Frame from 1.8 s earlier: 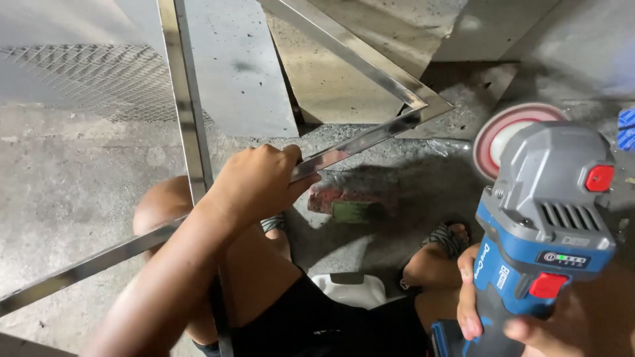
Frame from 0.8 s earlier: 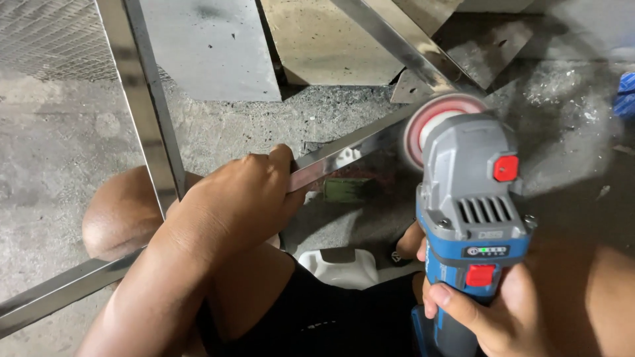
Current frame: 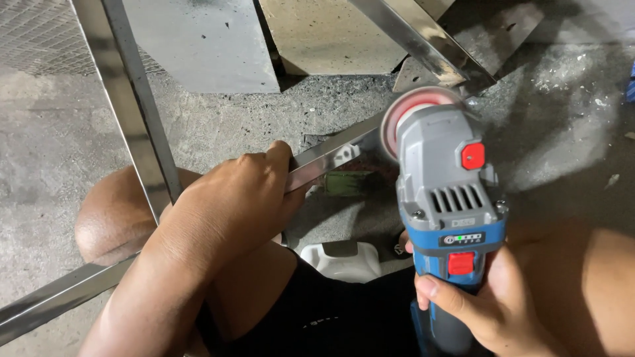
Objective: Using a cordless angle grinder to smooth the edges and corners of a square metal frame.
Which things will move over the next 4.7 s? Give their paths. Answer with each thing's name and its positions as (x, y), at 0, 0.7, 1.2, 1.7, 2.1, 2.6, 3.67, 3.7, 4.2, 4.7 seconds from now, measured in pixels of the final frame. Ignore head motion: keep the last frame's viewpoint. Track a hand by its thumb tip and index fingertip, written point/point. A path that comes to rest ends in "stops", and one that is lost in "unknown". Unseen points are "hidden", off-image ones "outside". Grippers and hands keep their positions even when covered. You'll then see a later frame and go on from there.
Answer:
blue and gray cordless angle grinder: (451, 223) (442, 221) (452, 217) (470, 208) (444, 223) (502, 200) (474, 203) (476, 202) (461, 212) (458, 208)
right hand: (423, 281)/(416, 248) (420, 279)/(419, 240) (425, 275)/(427, 236) (436, 264)/(429, 236) (420, 279)/(414, 243) (459, 253)/(458, 224) (436, 258)/(434, 230) (437, 257)/(437, 227) (429, 268)/(429, 231) (423, 264)/(426, 229)

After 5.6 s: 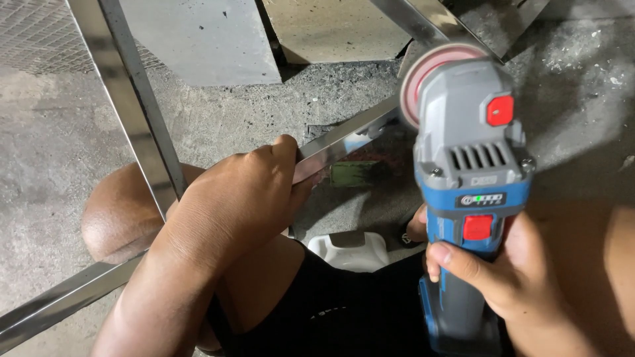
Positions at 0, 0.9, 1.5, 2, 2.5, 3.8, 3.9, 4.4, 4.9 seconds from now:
blue and gray cordless angle grinder: (473, 190) (476, 185) (465, 192) (505, 202) (515, 189) (447, 206) (458, 197) (448, 204) (450, 204)
right hand: (436, 249)/(439, 211) (433, 241)/(434, 210) (431, 253)/(432, 217) (458, 272)/(437, 237) (571, 203)/(464, 242) (490, 229)/(433, 287) (505, 223)/(441, 277) (493, 229)/(437, 286) (498, 224)/(433, 267)

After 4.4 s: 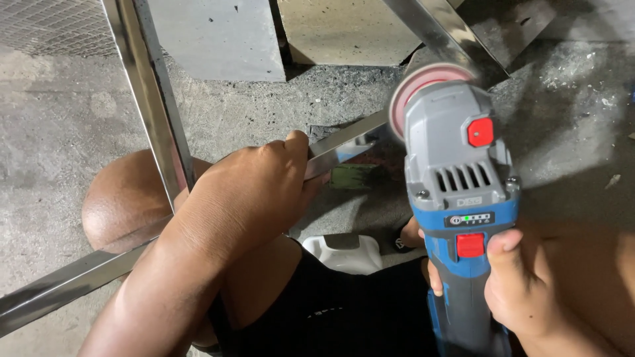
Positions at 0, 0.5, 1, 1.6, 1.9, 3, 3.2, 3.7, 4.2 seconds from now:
blue and gray cordless angle grinder: (461, 206) (461, 207) (472, 198) (483, 191) (489, 200) (473, 199) (459, 206) (475, 198) (466, 205)
right hand: (510, 231)/(443, 288) (512, 228)/(440, 269) (518, 228)/(427, 233) (537, 222)/(439, 225) (538, 229)/(445, 222) (519, 225)/(437, 215) (502, 230)/(436, 277) (520, 218)/(443, 239) (513, 225)/(444, 286)

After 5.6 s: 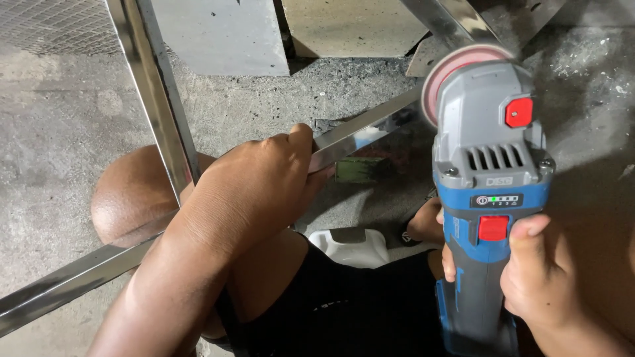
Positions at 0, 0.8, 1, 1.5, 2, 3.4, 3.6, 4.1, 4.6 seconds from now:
blue and gray cordless angle grinder: (489, 190) (472, 206) (465, 210) (523, 188) (489, 195) (494, 186) (480, 194) (544, 179) (517, 182)
right hand: (535, 215)/(448, 229) (519, 229)/(450, 286) (517, 234)/(450, 283) (587, 208)/(467, 217) (536, 212)/(463, 247) (545, 205)/(463, 224) (532, 211)/(454, 265) (613, 203)/(487, 189) (578, 205)/(461, 211)

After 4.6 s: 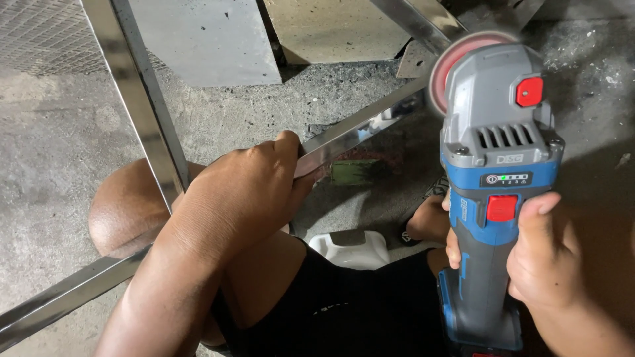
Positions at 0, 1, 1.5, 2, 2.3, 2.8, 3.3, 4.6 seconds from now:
blue and gray cordless angle grinder: (497, 178) (471, 187) (478, 182) (525, 171) (521, 174) (493, 180) (486, 182) (510, 174)
right hand: (553, 197)/(448, 210) (522, 203)/(446, 246) (524, 193)/(455, 246) (583, 186)/(479, 176) (583, 186)/(478, 191) (547, 196)/(449, 208) (539, 195)/(457, 230) (566, 179)/(474, 233)

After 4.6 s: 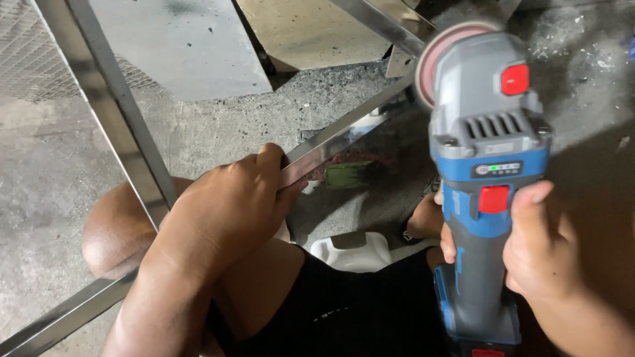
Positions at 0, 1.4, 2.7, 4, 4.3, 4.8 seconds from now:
blue and gray cordless angle grinder: (488, 174) (490, 175) (470, 177) (505, 169) (514, 174) (484, 180)
right hand: (539, 177)/(460, 234) (543, 181)/(449, 190) (517, 183)/(446, 225) (562, 177)/(465, 177) (572, 187)/(471, 181) (533, 188)/(444, 203)

